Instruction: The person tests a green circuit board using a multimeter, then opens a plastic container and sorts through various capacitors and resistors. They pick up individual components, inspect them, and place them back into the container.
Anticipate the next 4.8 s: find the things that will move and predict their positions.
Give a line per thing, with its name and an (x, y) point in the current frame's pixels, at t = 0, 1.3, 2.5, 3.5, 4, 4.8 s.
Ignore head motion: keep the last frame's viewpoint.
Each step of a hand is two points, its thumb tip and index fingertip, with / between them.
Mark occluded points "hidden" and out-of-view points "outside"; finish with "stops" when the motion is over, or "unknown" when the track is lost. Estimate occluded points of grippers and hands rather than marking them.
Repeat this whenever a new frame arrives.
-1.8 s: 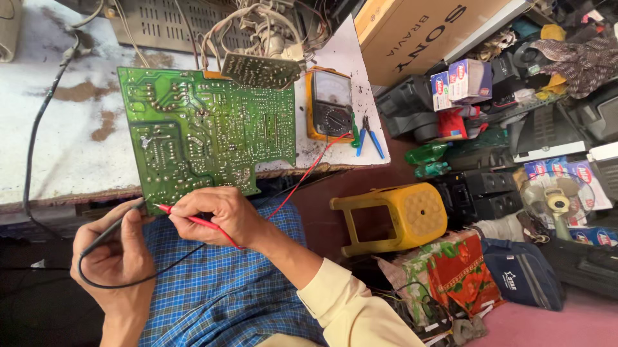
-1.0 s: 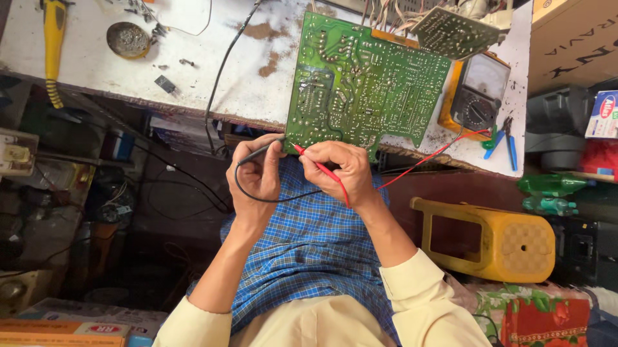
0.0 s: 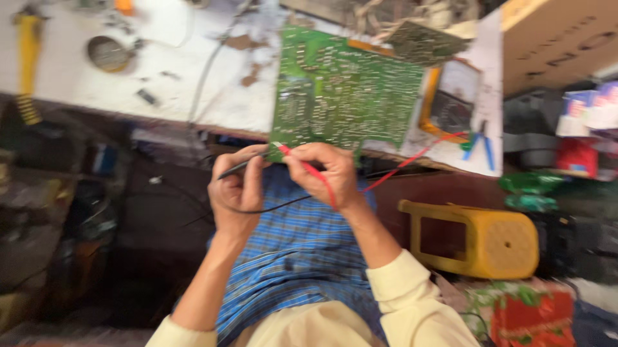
red multimeter probe: (304, 164) (305, 166) (315, 181) (314, 178) stops
right hand: (290, 160)/(294, 153) (288, 163)/(294, 156) (300, 171)/(306, 171) (300, 168)/(309, 169) (297, 168)/(303, 170) (298, 172)/(305, 172)

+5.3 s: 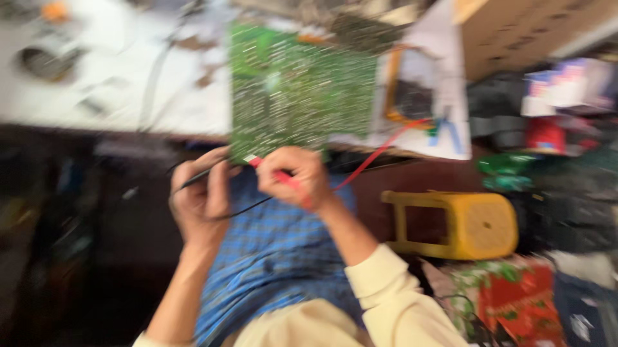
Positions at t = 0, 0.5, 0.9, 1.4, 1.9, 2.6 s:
red multimeter probe: (278, 174) (288, 172) (279, 174) (270, 171) (268, 168) (296, 183)
black multimeter probe: (201, 174) (218, 180) (217, 182) (219, 180) (213, 182) (216, 205)
left hand: (219, 165)/(219, 162) (234, 172)/(230, 166) (233, 172)/(230, 166) (234, 171)/(230, 166) (231, 169)/(226, 165) (230, 186)/(225, 183)
right hand: (262, 175)/(268, 175) (272, 164)/(277, 164) (263, 165)/(269, 165) (254, 166)/(259, 165) (251, 166)/(259, 166) (278, 178)/(281, 172)

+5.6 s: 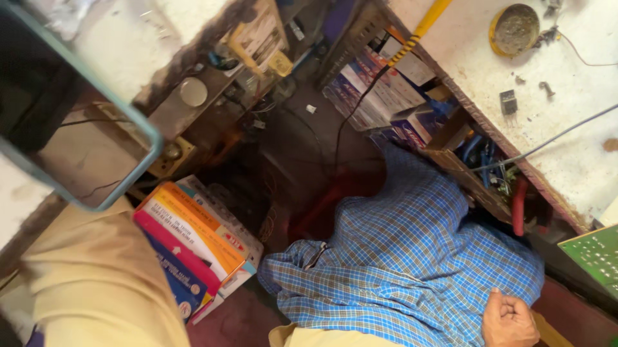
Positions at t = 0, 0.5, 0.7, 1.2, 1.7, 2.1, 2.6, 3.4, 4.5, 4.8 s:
clear plastic component box with lid: hidden hidden hidden (155, 223) (280, 248) (447, 279) (477, 309) (471, 308) (468, 325) (461, 307)
thin rubber band: hidden hidden hidden hidden (305, 268) (502, 329) outside (529, 346) outside outside
right hand: (494, 274)/(497, 292) (484, 267)/(487, 281) unknown

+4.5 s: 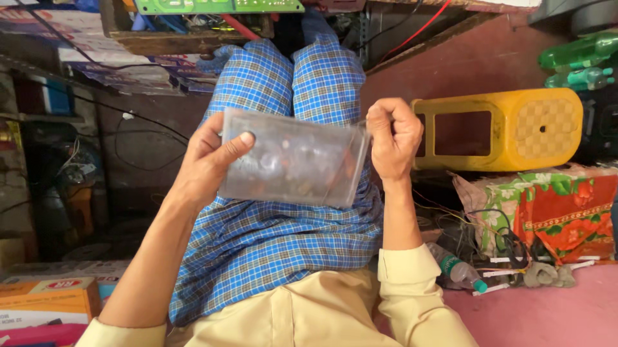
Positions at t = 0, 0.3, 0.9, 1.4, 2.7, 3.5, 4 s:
clear plastic component box with lid: (294, 159) (267, 151) (287, 124) (288, 131) (279, 129) stops
thin rubber band: (355, 135) (402, 107) hidden hidden hidden hidden hidden
left hand: (247, 137)/(251, 123) (206, 126)/(213, 112) (240, 112)/(233, 95) (234, 147)/(203, 109) (192, 191)/(204, 177) (188, 161)/(200, 153) (208, 168)/(223, 151)
right hand: (379, 109)/(375, 116) (419, 102)/(413, 111) (298, 225)/(298, 211) (336, 158)/(354, 132) (346, 160)/(341, 151) (306, 133)/(297, 123) (327, 114)/(319, 109)

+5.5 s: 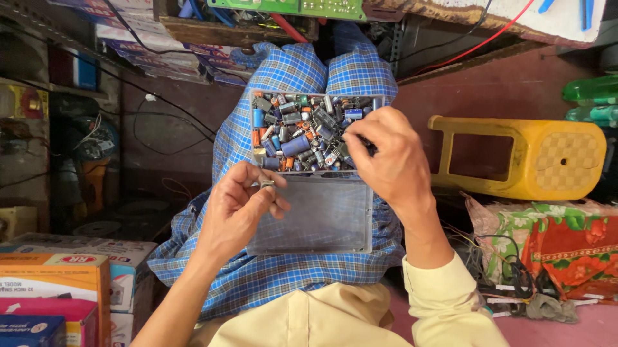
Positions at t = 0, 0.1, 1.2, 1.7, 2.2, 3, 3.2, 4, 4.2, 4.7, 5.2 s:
small black transistor: (267, 184) (268, 184) (257, 176) hidden hidden hidden hidden hidden hidden hidden hidden
small black transistor: hidden hidden (383, 124) (399, 153) (358, 161) (355, 148) (356, 148) (357, 149) (357, 149) (357, 155) (288, 182)
left hand: (269, 189)/(266, 185) (270, 188)/(266, 184) (262, 184)/(268, 170) (292, 145)/(294, 127) (334, 166)/(338, 146) (341, 139)/(349, 149) (344, 141)/(353, 149) (346, 141)/(353, 153) (347, 141)/(353, 153) (347, 150)/(356, 154) (297, 187)/(296, 181)
right hand: (349, 134)/(351, 129) (344, 134)/(345, 131) (403, 116)/(399, 109) (413, 148)/(407, 133) (378, 164)/(374, 154) (362, 168)/(365, 163) (364, 168)/(365, 162) (362, 169)/(364, 163) (362, 169)/(364, 163) (362, 176)/(362, 171) (302, 207)/(299, 201)

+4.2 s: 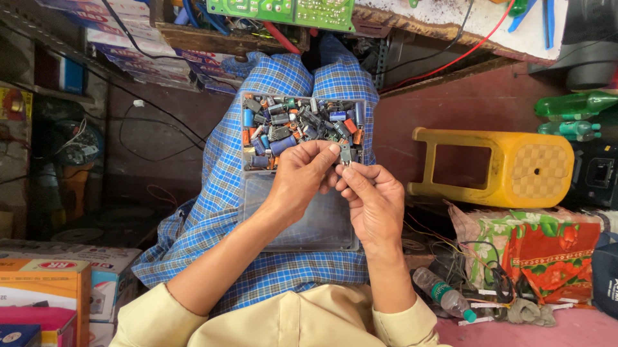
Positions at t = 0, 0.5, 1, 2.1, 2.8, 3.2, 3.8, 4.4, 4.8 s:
small black transistor: (346, 153) (346, 159) (280, 184) (248, 193) (256, 192) (279, 180) (317, 173) stops
left hand: (336, 145)/(342, 157) (337, 153)/(345, 158) (288, 188)/(287, 183) (256, 195)/(260, 200) (249, 193)/(260, 174) (273, 189)/(281, 158) (311, 176)/(324, 153) stops
right hand: (351, 173)/(352, 167) (350, 179)/(351, 175) (292, 209)/(289, 203) (264, 217)/(264, 218) (267, 210)/(264, 200) (289, 202)/(289, 195) (323, 192)/(325, 186) stops

